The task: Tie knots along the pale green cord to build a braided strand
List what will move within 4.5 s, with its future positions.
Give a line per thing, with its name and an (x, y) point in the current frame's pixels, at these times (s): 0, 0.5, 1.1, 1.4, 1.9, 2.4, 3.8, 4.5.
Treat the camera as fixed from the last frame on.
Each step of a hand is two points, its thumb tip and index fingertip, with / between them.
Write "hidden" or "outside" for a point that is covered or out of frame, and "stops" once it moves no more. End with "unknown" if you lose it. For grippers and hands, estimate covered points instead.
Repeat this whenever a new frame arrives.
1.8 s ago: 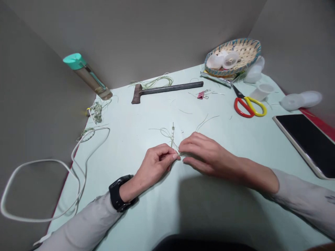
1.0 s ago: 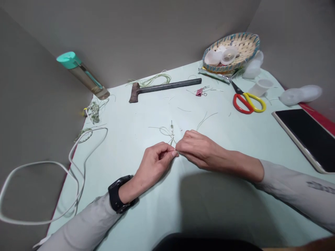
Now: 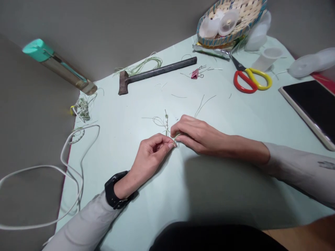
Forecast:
pale green braided cord: (170, 136) (168, 134) (169, 137) (170, 138) (169, 136) (170, 131) (171, 130) (170, 127)
left hand: (174, 142)/(174, 147) (173, 142)/(172, 149) (175, 144)/(173, 150) (175, 144)/(172, 150) (174, 144)/(175, 147) (169, 146)/(174, 154) (177, 159)/(184, 155) (145, 134)/(163, 121)
right hand: (177, 137)/(174, 138) (179, 141)/(176, 145) (196, 151)/(196, 158) (227, 145)/(239, 153) (181, 141)/(190, 149) (183, 115)/(186, 122) (209, 137)/(196, 142) (185, 125)/(172, 126)

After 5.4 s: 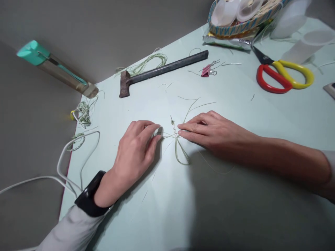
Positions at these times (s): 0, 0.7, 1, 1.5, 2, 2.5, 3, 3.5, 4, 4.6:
left hand: (156, 135)/(160, 129) (159, 135)/(162, 137) (160, 134)/(164, 134) (170, 132)/(173, 135) (162, 134)/(164, 136) (158, 131)/(167, 129) (167, 132)/(170, 134) (167, 134)/(170, 135) (173, 136)/(176, 139) (169, 138)/(177, 142)
right hand: (197, 136)/(181, 134) (199, 135)/(181, 135) (199, 136)/(181, 136) (198, 136)/(181, 135) (198, 136)/(182, 135) (198, 135)/(182, 135) (187, 128)/(184, 134) (188, 130)/(184, 134) (185, 133)/(188, 139) (191, 135)/(191, 142)

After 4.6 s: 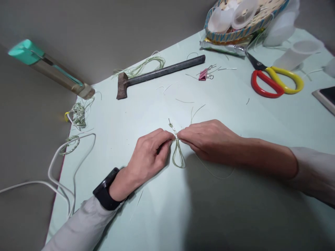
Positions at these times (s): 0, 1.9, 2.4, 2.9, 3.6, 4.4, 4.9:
pale green braided cord: (177, 139) (180, 150) (179, 146) (178, 144) (179, 141) stops
left hand: (168, 141)/(175, 144) (154, 224)/(164, 227) (153, 226)/(162, 230) (164, 150)/(166, 146) (170, 144)/(171, 147) (176, 140)/(177, 143) (176, 138)/(178, 144)
right hand: (189, 138)/(189, 145) (254, 213)/(264, 239) unknown

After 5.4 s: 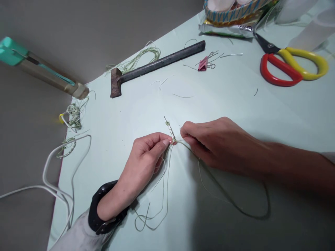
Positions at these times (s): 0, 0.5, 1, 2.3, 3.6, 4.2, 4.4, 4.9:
right hand: (191, 139)/(195, 144) (192, 138)/(193, 143) (186, 132)/(185, 137) (194, 138)/(187, 140) (195, 138)/(190, 141) (198, 142)/(190, 143) (203, 144)/(193, 145) (198, 141)/(194, 145)

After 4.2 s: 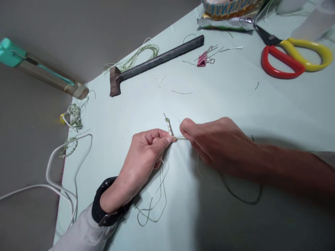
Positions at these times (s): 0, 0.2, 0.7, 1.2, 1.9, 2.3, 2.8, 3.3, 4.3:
pale green braided cord: (174, 138) (174, 138) (173, 137) (173, 138) (177, 135) (178, 139) (176, 147) (168, 154) (171, 149)
left hand: (175, 137)/(173, 146) (174, 136)/(173, 145) (171, 135)/(173, 144) (172, 136)/(171, 147) (175, 142)/(178, 152) (175, 169)/(176, 183) (173, 212)/(175, 223) (170, 222)/(177, 229) (145, 245)/outside
right hand: (198, 138)/(190, 139) (203, 140)/(193, 141) (198, 137)/(194, 141) (205, 141)/(195, 143) (200, 142)/(200, 145) (223, 162)/(223, 167) (267, 204)/(277, 219) (280, 222)/(237, 210) outside/(185, 234)

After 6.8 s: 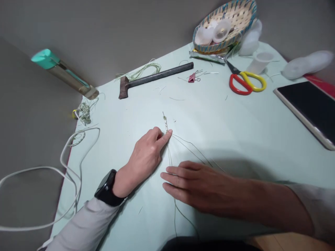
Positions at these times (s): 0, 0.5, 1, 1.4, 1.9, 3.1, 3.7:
left hand: (157, 141)/(171, 130) (158, 147)/(172, 133) (156, 148)/(159, 146) (161, 145)/(161, 148) (161, 143)/(161, 145) (164, 139)/(164, 142) (164, 137)/(162, 146)

